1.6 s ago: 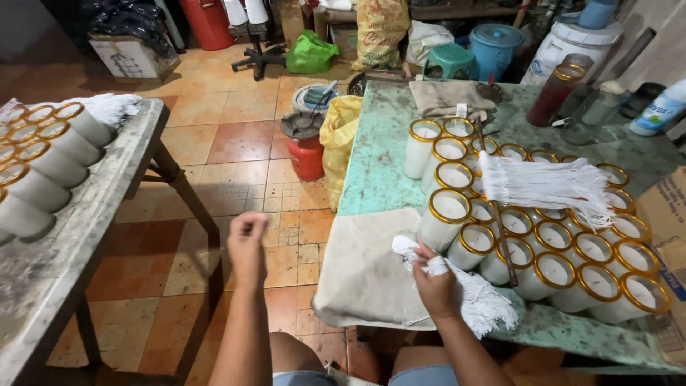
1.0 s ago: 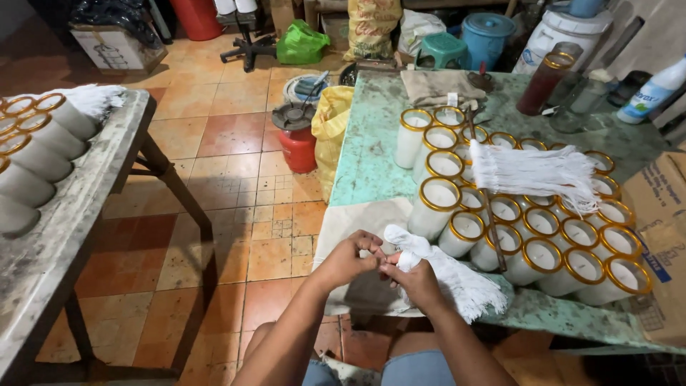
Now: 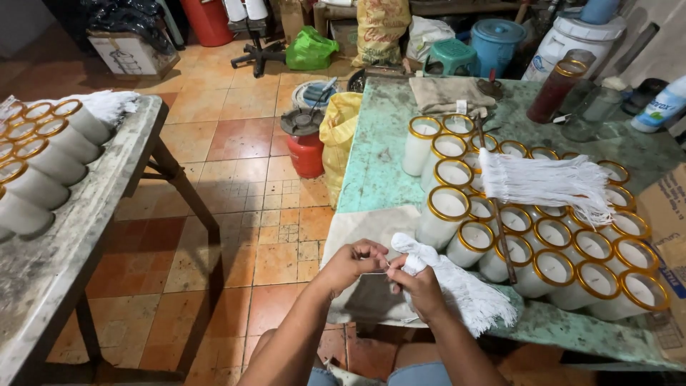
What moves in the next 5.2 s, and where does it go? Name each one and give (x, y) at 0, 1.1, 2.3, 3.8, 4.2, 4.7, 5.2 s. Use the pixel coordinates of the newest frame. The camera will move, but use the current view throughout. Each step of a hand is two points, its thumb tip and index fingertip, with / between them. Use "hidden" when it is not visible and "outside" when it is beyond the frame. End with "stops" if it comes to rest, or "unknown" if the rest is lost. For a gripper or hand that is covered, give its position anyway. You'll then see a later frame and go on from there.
bunch of looped white wicks: (412, 270) (444, 296) (456, 299) (463, 294) (420, 270) (405, 303) (413, 287)
single white wick string: (376, 270) (393, 272) (394, 259) (393, 257) (401, 260) (392, 271) (391, 257)
left hand: (382, 265)/(384, 265) (347, 283)/(349, 282) (335, 252)/(329, 250) (327, 264)/(323, 264) (398, 263)/(405, 252) (400, 271)/(402, 270) (388, 258)/(386, 254)
right hand: (389, 270)/(390, 270) (472, 270)/(469, 271) (479, 268)/(481, 269) (463, 257)/(467, 255) (396, 266)/(398, 261) (403, 270)/(390, 258) (399, 263)/(398, 261)

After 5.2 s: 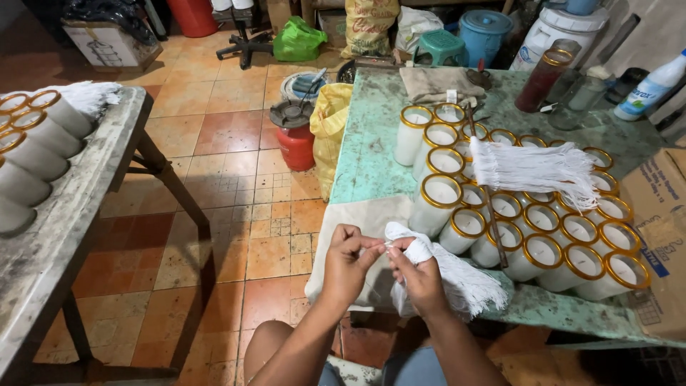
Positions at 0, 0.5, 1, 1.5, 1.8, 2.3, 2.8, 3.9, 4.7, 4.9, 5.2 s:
bunch of looped white wicks: (407, 274) (410, 279) (403, 280) (475, 262) (450, 269) (422, 257) (424, 254) (409, 266) (410, 264) (402, 278) (397, 287)
single white wick string: (386, 246) (389, 251) (396, 252) (442, 263) hidden hidden hidden hidden hidden hidden hidden
single white wick string: hidden hidden hidden hidden hidden (393, 241) (330, 231) (337, 251) stops
left hand: (383, 247)/(381, 242) (389, 256)/(387, 253) (393, 254)/(394, 250) (393, 258)/(392, 256) (389, 244)/(388, 240) (389, 238)/(387, 238) (254, 217)/(255, 218) (382, 253)/(383, 253) (383, 259)/(382, 259) (383, 255)/(383, 255) (380, 256)/(380, 253)
right hand: (394, 251)/(392, 249) (395, 254)/(396, 252) (418, 243)/(396, 233) (528, 219)/(527, 200) (446, 232)/(451, 209) (408, 249)/(410, 229) (400, 255)/(418, 226) (380, 262)/(385, 256) (389, 257)/(386, 255) (391, 255)/(387, 252) (380, 263)/(379, 261)

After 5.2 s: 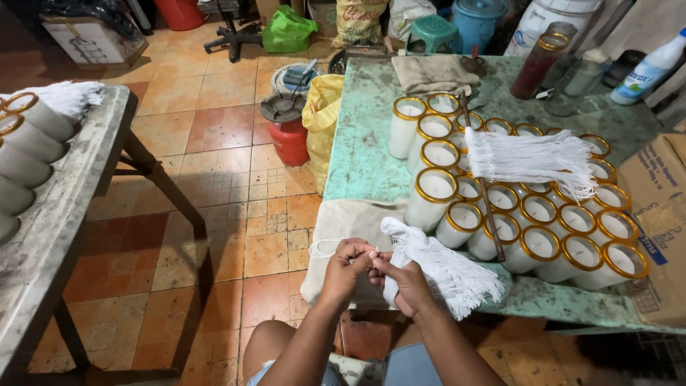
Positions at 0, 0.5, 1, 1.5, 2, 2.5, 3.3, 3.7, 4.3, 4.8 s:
bunch of looped white wicks: (392, 283) (391, 285) (395, 287) (450, 280) (421, 286) (415, 276) (432, 294) (433, 295) (431, 293) (437, 288)
single white wick string: (327, 248) (326, 249) (328, 247) (323, 231) (400, 217) (385, 262) (386, 266) (381, 269) (379, 267) (369, 253)
left hand: (374, 253)/(374, 250) (370, 255)/(371, 253) (375, 254)/(377, 255) (225, 219)/(229, 217) (397, 159)/(401, 162) (392, 264)/(400, 265) (334, 278)/(338, 273) (327, 288)/(324, 285) (336, 261)/(334, 259) (304, 258)/(300, 262)
right hand: (374, 260)/(374, 258) (381, 257)/(372, 259) (382, 255)/(382, 258) (476, 240)/(471, 238) (411, 262)/(411, 264) (399, 266)/(399, 268) (448, 248)/(446, 256) (455, 247)/(452, 254) (453, 249)/(448, 254) (441, 255)/(441, 250)

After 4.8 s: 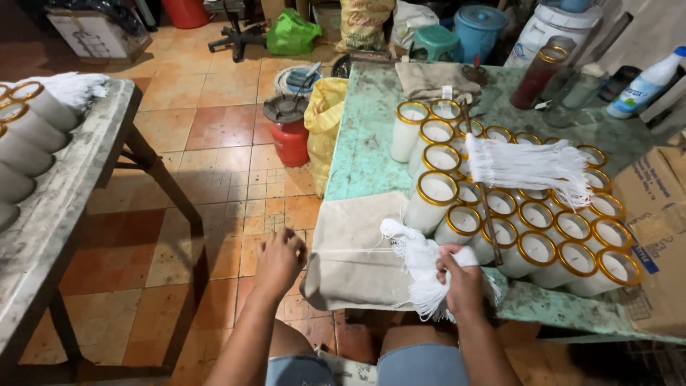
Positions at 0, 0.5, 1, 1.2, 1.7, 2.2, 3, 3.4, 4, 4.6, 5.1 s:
bunch of looped white wicks: (435, 287) (413, 262) (387, 308) (391, 291) (398, 284) (400, 285) (453, 278) (422, 260) (401, 272) (427, 296) (431, 297)
single white wick string: (370, 251) (377, 258) (374, 275) (375, 250) (384, 262) (381, 257) (426, 243) hidden hidden hidden hidden
single white wick string: hidden hidden hidden hidden hidden hidden hidden hidden (373, 269) (367, 260) (393, 263)
left hand: (305, 253)/(301, 257) (380, 260)/(381, 257) (383, 264)/(386, 263) (372, 253)/(372, 247) (380, 265)/(381, 264) (378, 260)/(376, 262) (379, 244)/(380, 241) (380, 261)/(376, 258) (387, 275)/(398, 263) (310, 250)/(308, 245) (355, 246)/(355, 244)
right hand: (440, 255)/(440, 251) (385, 258)/(384, 256) (377, 272)/(373, 266) (379, 259)/(378, 257) (388, 259)/(385, 260) (393, 255)/(389, 261) (497, 250)/(485, 220) (400, 271)/(400, 238) (386, 274)/(378, 270) (446, 252)/(439, 250) (454, 251)/(448, 260)

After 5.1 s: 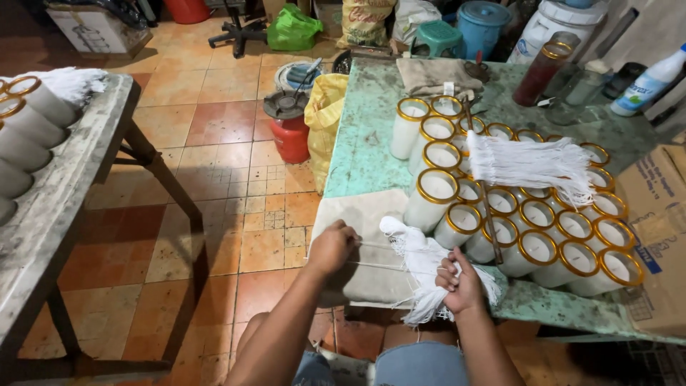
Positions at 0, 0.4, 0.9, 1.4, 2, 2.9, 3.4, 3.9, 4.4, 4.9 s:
bunch of looped white wicks: (432, 294) (433, 297) (433, 296) (437, 287) (409, 261) (445, 283) (421, 265) (432, 272) (380, 309) (399, 288)
single white wick string: (394, 259) (380, 260) (385, 262) (372, 257) (358, 254) (366, 237) (379, 257) (394, 253) (388, 252) (395, 252)
left hand: (357, 242)/(356, 240) (323, 251)/(323, 250) (332, 259)/(329, 254) (317, 240)/(313, 239) (315, 241)/(313, 240) (292, 236)/(288, 236) (376, 255)/(381, 241) (394, 255)/(394, 256) stops
right hand: (455, 248)/(449, 256) (459, 247)/(456, 259) (460, 250)/(456, 256) (433, 255)/(432, 252) (398, 268)/(406, 261) (443, 251)/(447, 241) (395, 263)/(397, 241) (407, 256)/(407, 245) (395, 257)/(390, 253) (400, 252)/(398, 252)

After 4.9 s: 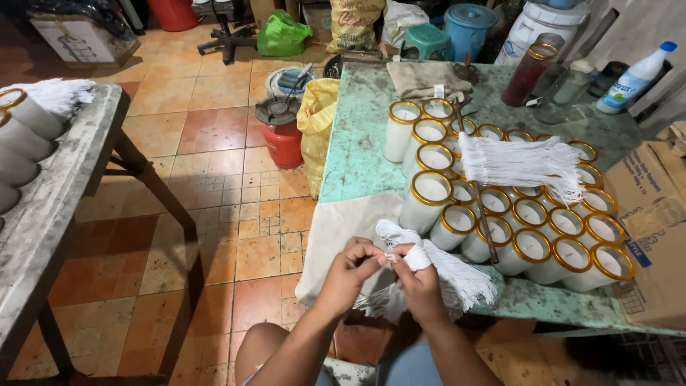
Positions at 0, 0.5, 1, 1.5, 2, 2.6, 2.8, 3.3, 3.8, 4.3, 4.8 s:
bunch of looped white wicks: (394, 292) (396, 289) (400, 286) (441, 271) (417, 249) (411, 263) (408, 267) (412, 268) (416, 278) (426, 277) (424, 278)
single white wick string: (389, 256) (391, 256) (402, 262) hidden hidden hidden hidden hidden hidden hidden hidden
single white wick string: hidden hidden hidden hidden (314, 233) (390, 247) (393, 248) (397, 249) (393, 259) (365, 256) (376, 257)
left hand: (384, 258)/(385, 258) (383, 258)/(382, 258) (395, 262)/(397, 259) (384, 245)/(379, 241) (234, 211)/(229, 214) (389, 251)/(387, 248) (392, 250)/(391, 247) (399, 250)/(399, 246) (379, 256)/(379, 261) (311, 249)/(308, 246) (332, 258)/(329, 255)
right hand: (394, 256)/(392, 255) (408, 250)/(397, 251) (428, 274)/(409, 263) (444, 242)/(453, 212) (406, 240)/(409, 226) (389, 261)/(392, 244) (392, 258)/(391, 251) (393, 257)/(393, 251) (427, 244)/(420, 251) (447, 242)/(444, 250) (450, 243)/(446, 250)

